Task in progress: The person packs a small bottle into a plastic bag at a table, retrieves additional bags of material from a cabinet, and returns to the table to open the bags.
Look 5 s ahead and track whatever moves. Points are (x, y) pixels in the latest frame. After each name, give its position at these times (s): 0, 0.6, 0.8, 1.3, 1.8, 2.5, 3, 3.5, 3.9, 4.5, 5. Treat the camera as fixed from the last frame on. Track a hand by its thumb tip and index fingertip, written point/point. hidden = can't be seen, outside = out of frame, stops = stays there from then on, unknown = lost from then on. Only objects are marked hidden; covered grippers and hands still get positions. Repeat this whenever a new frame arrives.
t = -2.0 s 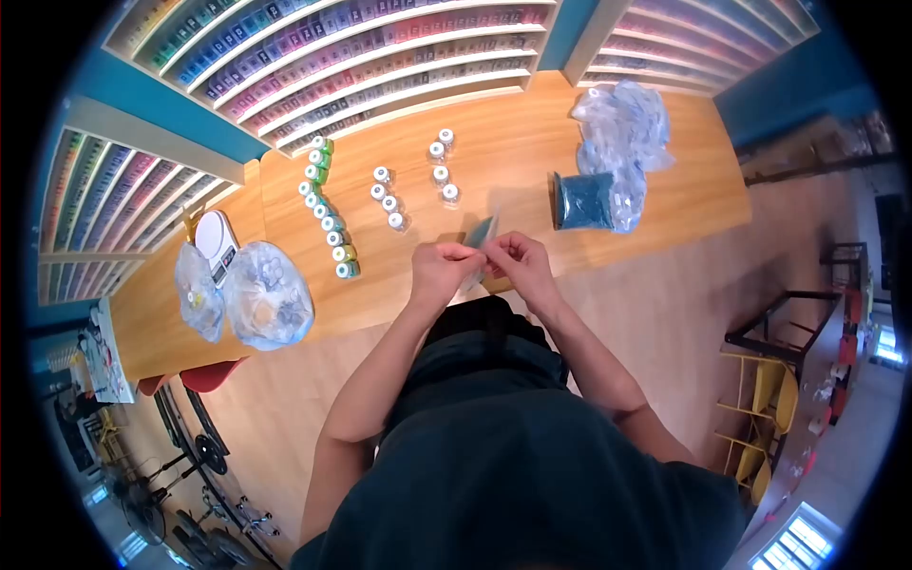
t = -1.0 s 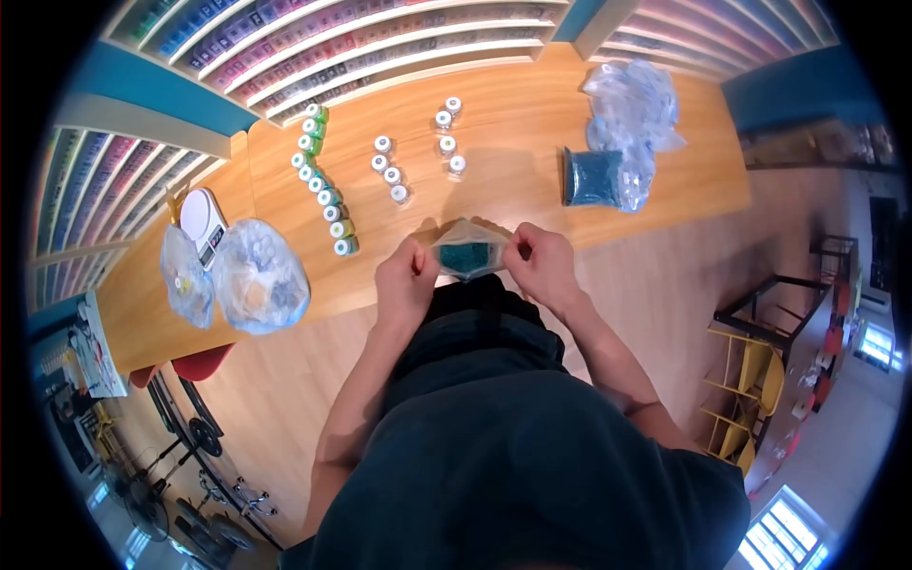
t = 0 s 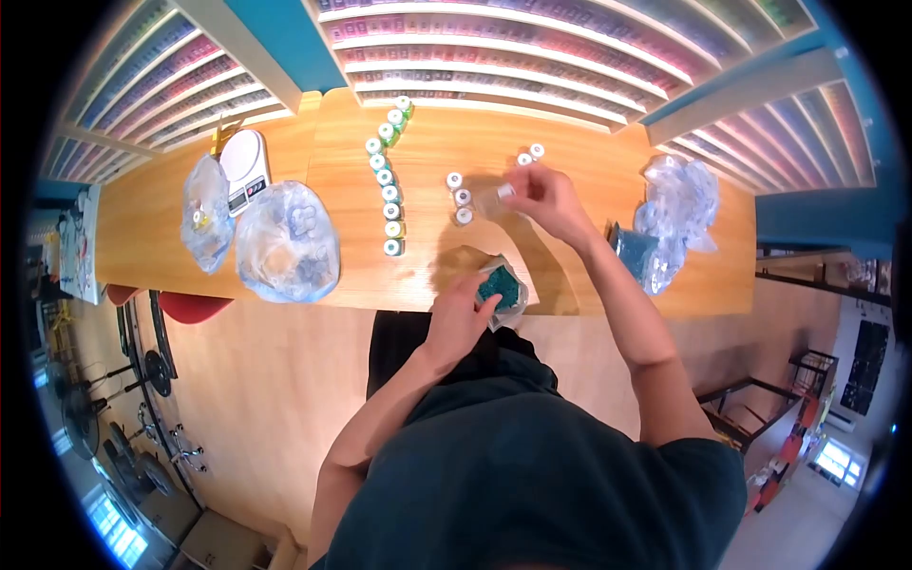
clear zip bag of teal beads: (500, 291) (505, 291) (507, 289) (511, 303) (519, 298) (509, 294) (512, 292) (508, 287) (508, 282) (503, 278) (499, 274)
small clear bottle: (489, 202) (504, 297) (501, 294) (505, 292) (505, 289) (517, 284) (512, 292) (517, 296) (516, 292) (509, 292) (506, 286)
white bottle cap: (506, 191) (522, 296) (518, 287) (533, 283) (551, 227) stops
left hand: (497, 300)/(488, 277) (513, 306)/(503, 288) (510, 305)/(500, 287) (515, 306)/(505, 284) (517, 304)/(506, 282) (504, 305)/(506, 273) (503, 304)/(515, 267) (515, 317)/(494, 267) (518, 314)/(502, 271) (509, 309)/(497, 264) (504, 300)/(492, 252)
right hand: (506, 199)/(506, 185) (520, 299)/(529, 283) (528, 307)/(533, 282) (535, 296)/(543, 272) (557, 259)/(562, 253) (532, 294)/(541, 269) (513, 308)/(522, 290) (519, 314)/(528, 299) (519, 301)/(524, 286) (514, 307)/(515, 287) (512, 302)/(516, 279)

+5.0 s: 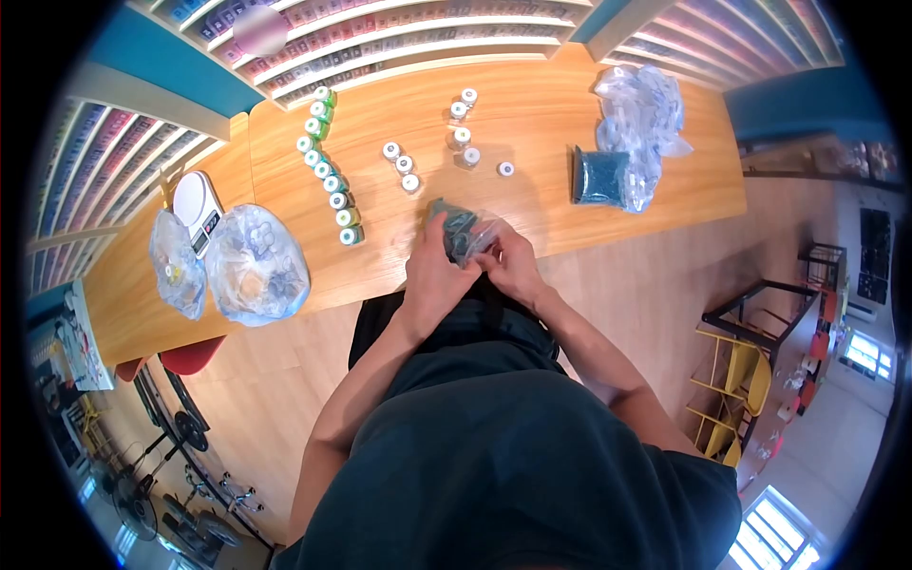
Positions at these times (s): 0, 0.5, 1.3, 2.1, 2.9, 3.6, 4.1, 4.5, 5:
clear zip bag of teal beads: (457, 231) (450, 225) (447, 229) (446, 220) (457, 215) (459, 235) (430, 210) (453, 222) (443, 222)
small clear bottle: (472, 242) (464, 238) (463, 239) (460, 232) (470, 219) (460, 228) (451, 232) (449, 224) (451, 219)
white bottle cap: (506, 168) (506, 168) (506, 168) (506, 168) (506, 168) (506, 168) (506, 168) (505, 169) (491, 197)
left hand: (469, 257)/(442, 211) (465, 253)/(441, 213) (461, 256)/(442, 216) (450, 247)/(445, 225) (454, 233)/(444, 205) (441, 235)/(456, 204) (455, 244)/(451, 212) (452, 240)/(439, 215) (457, 230)/(445, 204)
right hand: (481, 257)/(478, 231) (469, 254)/(464, 227) (467, 254)/(467, 235) (473, 244)/(462, 221) (486, 233)/(480, 204) (478, 241)/(473, 211) (466, 246)/(459, 217) (514, 185)/(511, 163) (489, 211)/(486, 184)

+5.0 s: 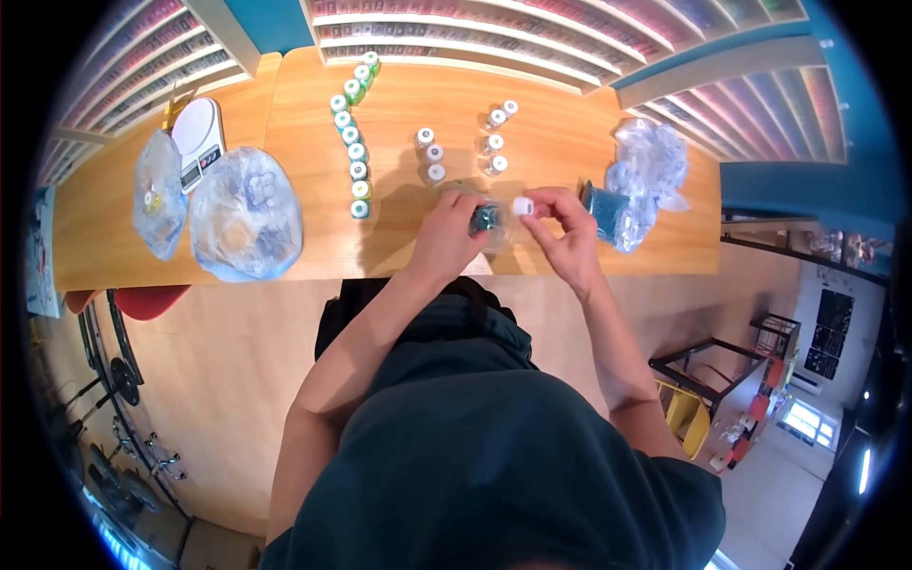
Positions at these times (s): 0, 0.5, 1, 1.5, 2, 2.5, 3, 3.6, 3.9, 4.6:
clear zip bag of teal beads: (475, 218) (447, 206) (439, 211) stops
small clear bottle: (483, 218) (490, 218) (491, 221) (493, 226) (495, 226) (493, 229) (494, 228) (494, 231) (494, 230) (499, 177)
white bottle cap: (523, 207) (508, 218) (509, 224) (512, 229) (514, 224) (511, 227) (512, 227) (511, 228) (510, 226) (521, 167)
left hand: (485, 230)/(482, 202) (485, 231)/(486, 210) (487, 236)/(486, 213) (490, 238)/(489, 217) (490, 239)/(489, 219) (491, 239)/(488, 220) (494, 238)/(488, 219) (492, 242)/(487, 222) (493, 242)/(485, 222) (474, 242)/(477, 223)
right hand: (525, 220)/(530, 194) (507, 233)/(506, 208) (513, 237)/(505, 216) (522, 240)/(507, 223) (506, 239)/(519, 220) (502, 243)/(515, 201) (506, 246)/(522, 220) (504, 239)/(512, 224) (503, 238)/(512, 222) (507, 177)/(521, 153)

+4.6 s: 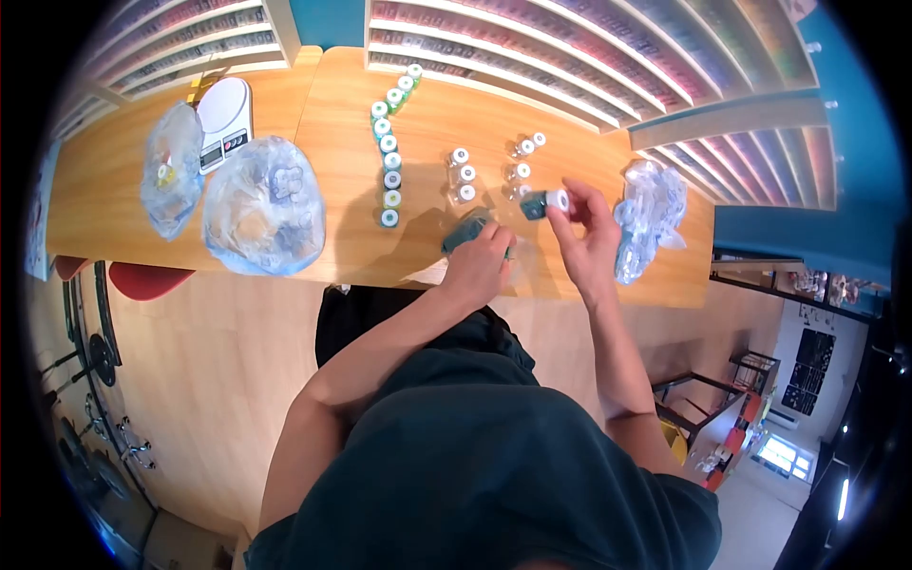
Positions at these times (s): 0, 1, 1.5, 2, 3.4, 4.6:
clear zip bag of teal beads: (472, 232) (464, 247) (467, 252) (479, 253) stops
small clear bottle: (536, 205) (455, 113) stops
white bottle cap: (559, 199) (459, 106) stops
left hand: (504, 263)/(509, 245) (442, 263)/(457, 237) (451, 292)/(450, 278) (434, 268)/(428, 261) (428, 264)/(421, 262) (450, 251)/(444, 250)
right hand: (550, 207)/(564, 187) (491, 223)/(477, 212) (487, 229)/(486, 223) (506, 229)/(503, 223) (490, 222)/(487, 219) (498, 224)/(492, 219)

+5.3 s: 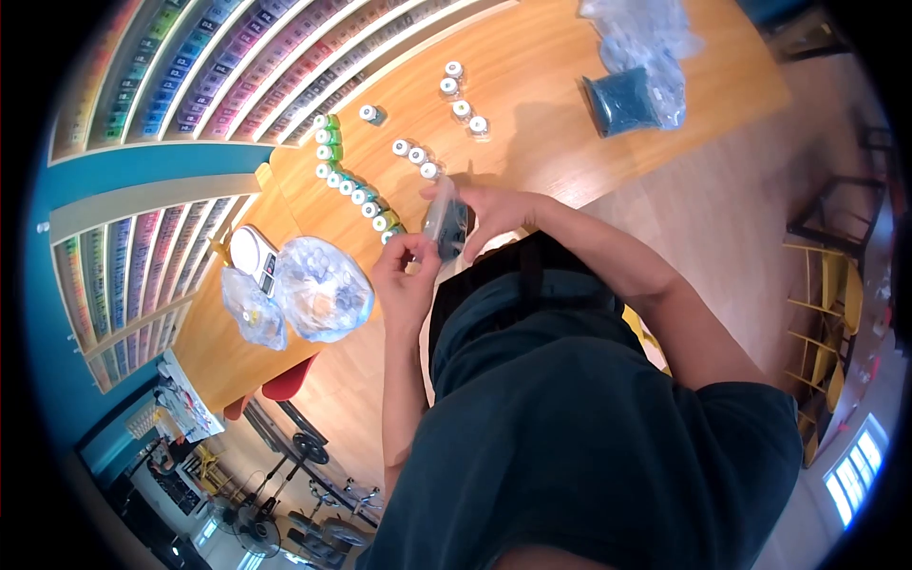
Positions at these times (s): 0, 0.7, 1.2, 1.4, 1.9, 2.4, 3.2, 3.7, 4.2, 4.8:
clear zip bag of teal beads: (449, 227) (437, 281) (451, 302) (444, 322) (451, 306) (449, 309) (454, 319) (457, 329) (455, 313) (462, 314)
left hand: (431, 244)/(427, 243) (392, 277)/(386, 272) (411, 299)/(399, 293) (415, 305)/(401, 297) (395, 297)/(381, 296) (404, 307)/(390, 297) (426, 312)/(407, 300) (417, 267)/(407, 266) (395, 266)/(397, 270) (419, 267)/(414, 266)
right hand: (470, 262)/(426, 198) (476, 344)/(415, 308) (491, 361)/(421, 324) (472, 387)/(410, 347) (423, 354)/(411, 342) (423, 330)/(413, 330) (422, 336)/(408, 333) (401, 339)/(389, 335) (402, 314)/(401, 316) (409, 312)/(408, 319)

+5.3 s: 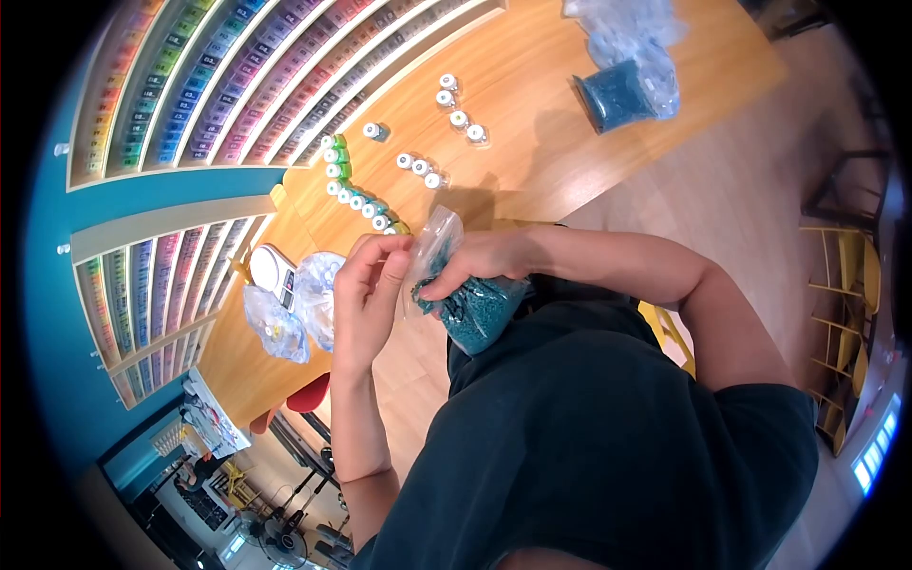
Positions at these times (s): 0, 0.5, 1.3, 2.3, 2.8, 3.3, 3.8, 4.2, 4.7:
clear zip bag of teal beads: (465, 298) (455, 296) (417, 280) (412, 288) (405, 294) (340, 340) (305, 297) (303, 296) (310, 293)
left hand: (414, 254)/(411, 253) (416, 277)/(410, 271) (356, 243)/(358, 241) (385, 284)/(374, 282) (406, 340)/(398, 339) (316, 370)/(316, 374) (271, 318)/(278, 315) (296, 311)/(274, 314) (346, 291)/(314, 285)
right hand: (420, 297)/(419, 302) (417, 300)/(412, 304) (443, 309)/(419, 281) (391, 270)/(398, 252) (445, 255)/(448, 251) (382, 236)/(399, 227) (437, 283)/(448, 277) (467, 267)/(476, 261) (629, 123)/(625, 132)

